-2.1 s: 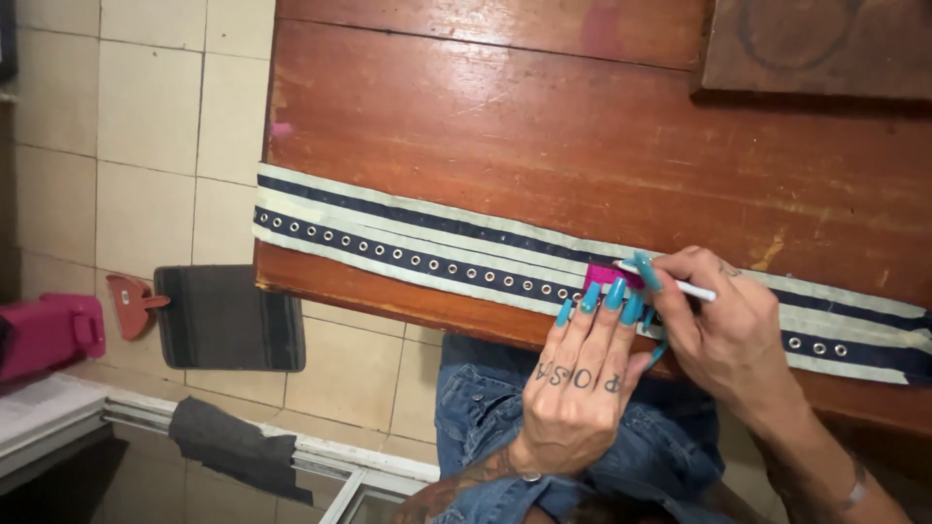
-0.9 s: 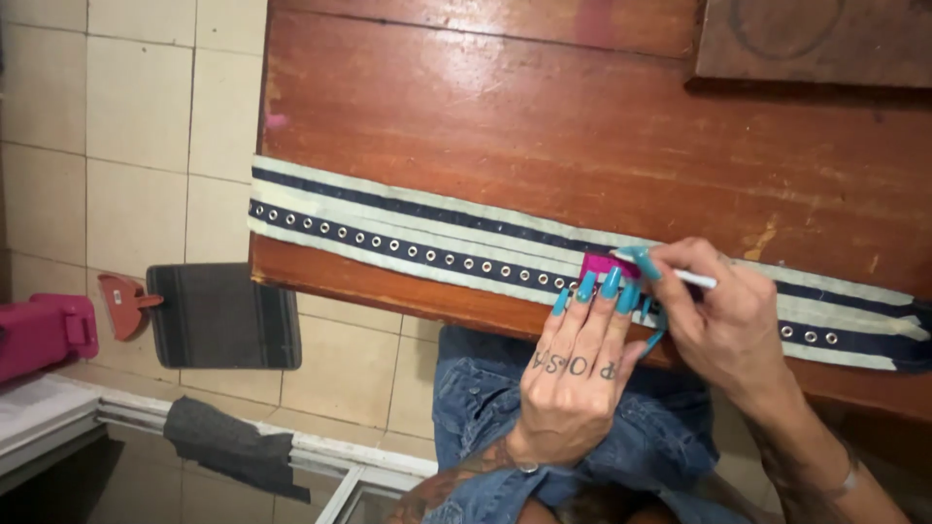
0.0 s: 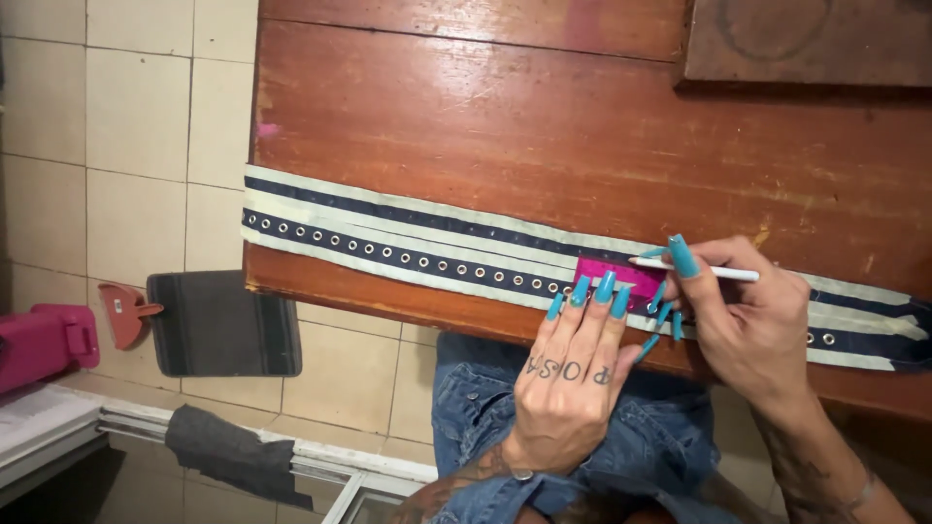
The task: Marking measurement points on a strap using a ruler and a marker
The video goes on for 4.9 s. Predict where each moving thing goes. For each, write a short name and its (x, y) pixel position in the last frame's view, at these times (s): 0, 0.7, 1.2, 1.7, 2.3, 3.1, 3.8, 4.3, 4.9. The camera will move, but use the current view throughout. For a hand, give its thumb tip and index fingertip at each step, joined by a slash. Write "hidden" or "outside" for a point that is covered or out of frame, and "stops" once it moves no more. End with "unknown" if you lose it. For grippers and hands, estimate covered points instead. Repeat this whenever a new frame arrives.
pink triangular ruler: (609, 279) (609, 278) (613, 279) (616, 277) (617, 278) (619, 279) (623, 280) (598, 283) (621, 296)
white marking pencil: (695, 269) (682, 276) (701, 270) (720, 278) (706, 285) (745, 281) (732, 288) (843, 343) (726, 334)
denim strap with tape and eyelets: (559, 265) (559, 265) (559, 265) (559, 265) (559, 265) (559, 265) (559, 265) (539, 270) (533, 275)
left hand: (639, 347)/(619, 313) (642, 345)/(621, 311) (646, 345)/(624, 315) (643, 344)/(623, 311) (645, 342)/(624, 313) (645, 342)/(624, 312) (647, 346)/(627, 313) (620, 362)/(599, 319) (653, 380)/(624, 331)
right hand: (680, 254)/(672, 261) (670, 267)/(664, 265) (683, 262)/(673, 266) (707, 265)/(698, 267) (688, 278)/(685, 272) (730, 267)/(723, 271) (711, 282)/(708, 274) (816, 356)/(808, 312) (686, 366)/(698, 321)

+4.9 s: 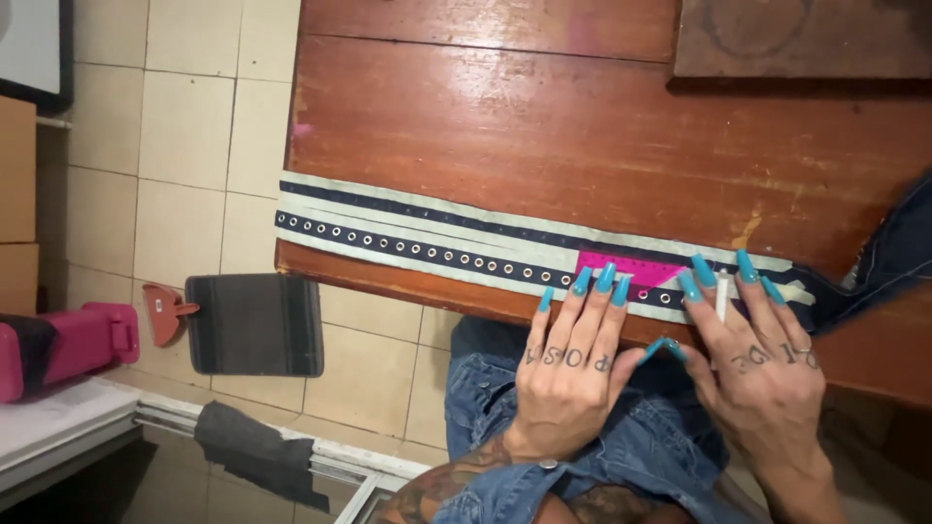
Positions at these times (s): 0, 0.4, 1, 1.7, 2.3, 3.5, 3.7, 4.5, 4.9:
pink triangular ruler: (617, 271) (606, 265) (610, 263) (611, 261) (611, 261) (600, 259) stops
white marking pencil: (721, 310) (682, 309) (680, 308) (716, 315) (712, 314) (654, 243) (650, 245) (707, 235) (680, 253)
left hand: (648, 348)/(620, 302) (624, 334)/(609, 298) (619, 319)/(611, 292) (623, 320)/(617, 291) (620, 320)/(616, 293) stops
right hand: (683, 342)/(694, 299) (645, 346)/(654, 297) (640, 345)/(650, 293) (665, 351)/(690, 300) (665, 345)/(687, 297) (647, 236)/(653, 237) (645, 242)/(652, 235) (701, 223)/(711, 228) (671, 244)/(678, 245)

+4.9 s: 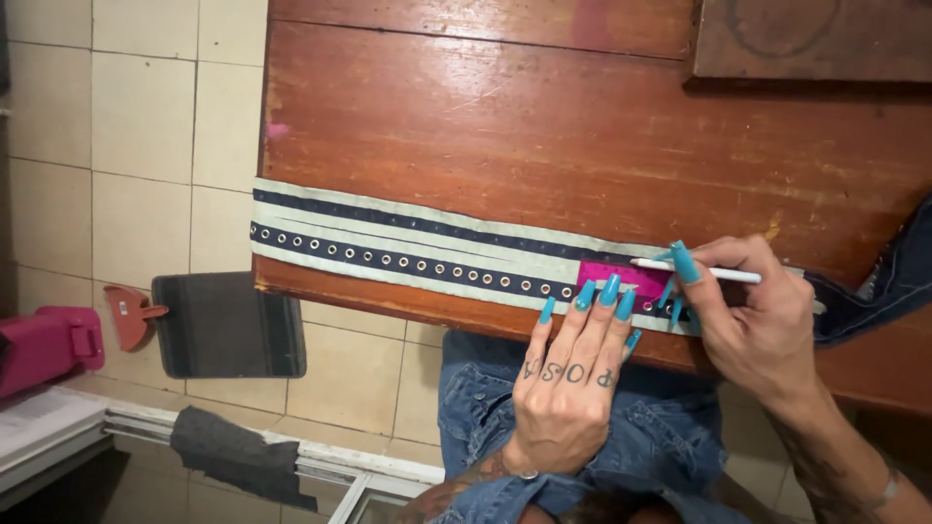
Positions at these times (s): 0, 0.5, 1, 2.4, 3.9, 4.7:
pink triangular ruler: (613, 281) (615, 282) (620, 285) (627, 283) (714, 296) (717, 295)
white marking pencil: (696, 271) (683, 273) (744, 256) (771, 276) (867, 347) (803, 339)
left hand: (631, 339)/(627, 310) (634, 340)/(628, 314) (634, 342)/(628, 316) (631, 346)/(633, 315) (724, 366)/(718, 334) (739, 362)/(738, 332)
right hand: (687, 262)/(693, 262) (671, 273)/(685, 262) (735, 243)/(743, 257) (755, 260)/(764, 268) (835, 374)/(828, 333) (758, 372)/(767, 332)

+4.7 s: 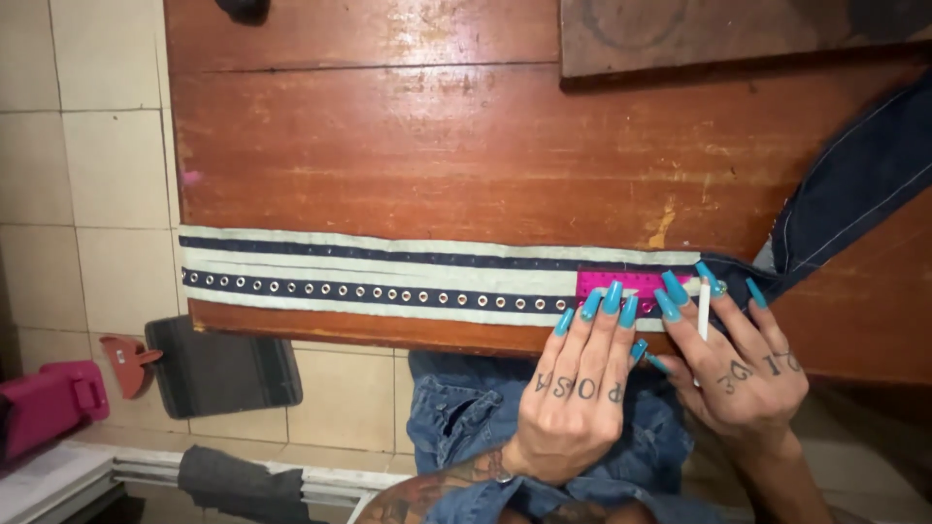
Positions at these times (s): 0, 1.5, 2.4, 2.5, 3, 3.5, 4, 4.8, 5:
white marking pencil: (703, 322) (881, 368) (672, 259) (670, 263) (656, 274) (654, 283) (664, 280) (657, 281) (675, 280)
right hand: (666, 359)/(671, 319) (881, 405)/(889, 345) (668, 242)/(655, 251) (669, 247)/(654, 254) (653, 265)/(649, 266) (640, 282)/(642, 273) (664, 279)/(670, 269) (657, 286)/(665, 270) (672, 280)/(678, 275)

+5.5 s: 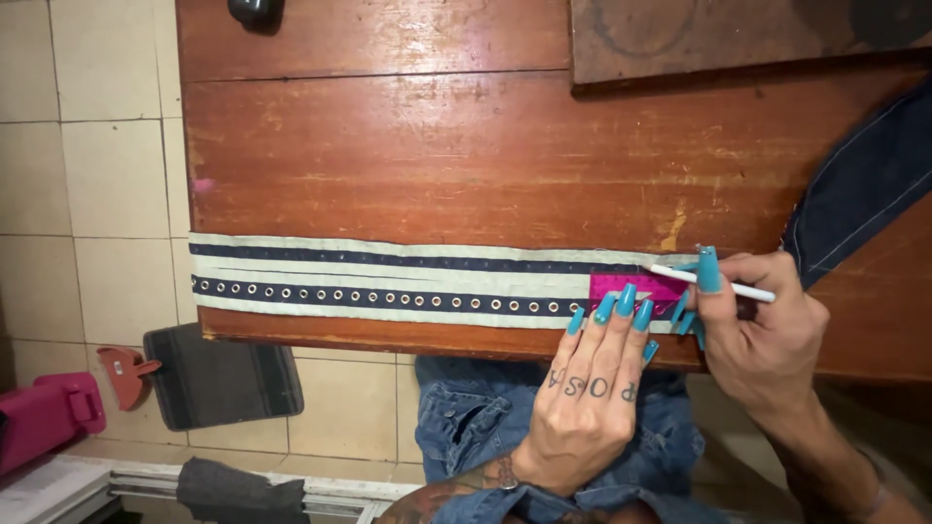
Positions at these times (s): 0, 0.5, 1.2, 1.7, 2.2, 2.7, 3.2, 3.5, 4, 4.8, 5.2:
white marking pencil: (709, 282) (696, 282) (714, 289) (726, 284) (715, 290) (729, 288) (714, 290) (715, 290) (701, 291) stops
right hand: (709, 271)/(718, 274) (688, 276)/(704, 271) (705, 279)/(709, 282) (719, 268)/(723, 279) (705, 281)/(709, 278) (718, 275)/(725, 281) (702, 281)/(714, 279) (703, 280)/(712, 278) (689, 286)/(694, 280) (670, 295)/(677, 284) (675, 288)/(679, 275)

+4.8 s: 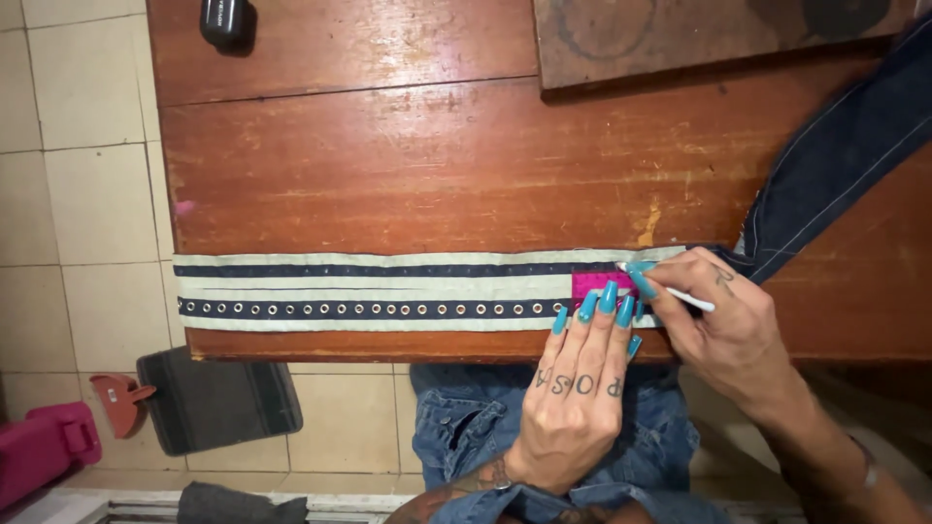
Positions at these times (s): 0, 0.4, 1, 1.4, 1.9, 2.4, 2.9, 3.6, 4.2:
pink triangular ruler: (607, 288) (606, 288) (613, 287) (613, 286) (615, 286) (615, 285) (603, 318) (454, 127) outside
white marking pencil: (667, 287) (670, 282) (758, 257) (744, 270) (742, 271) (729, 278) (757, 245) (739, 283) (754, 292)
left hand: (625, 352)/(624, 321) (625, 350)/(620, 323) (627, 346)/(623, 321) (623, 346)/(625, 318) (623, 349)/(628, 318) (630, 347)/(630, 316) (606, 375)/(604, 344) (423, 158)/(435, 123) (463, 52)/outside
right hand: (645, 289)/(651, 278) (650, 282)/(654, 269) (735, 244)/(745, 244) (745, 254)/(729, 260) (743, 254)/(727, 263) (727, 263)/(713, 271) (765, 243)/(742, 230) (731, 292)/(716, 252) (746, 301)/(735, 264)

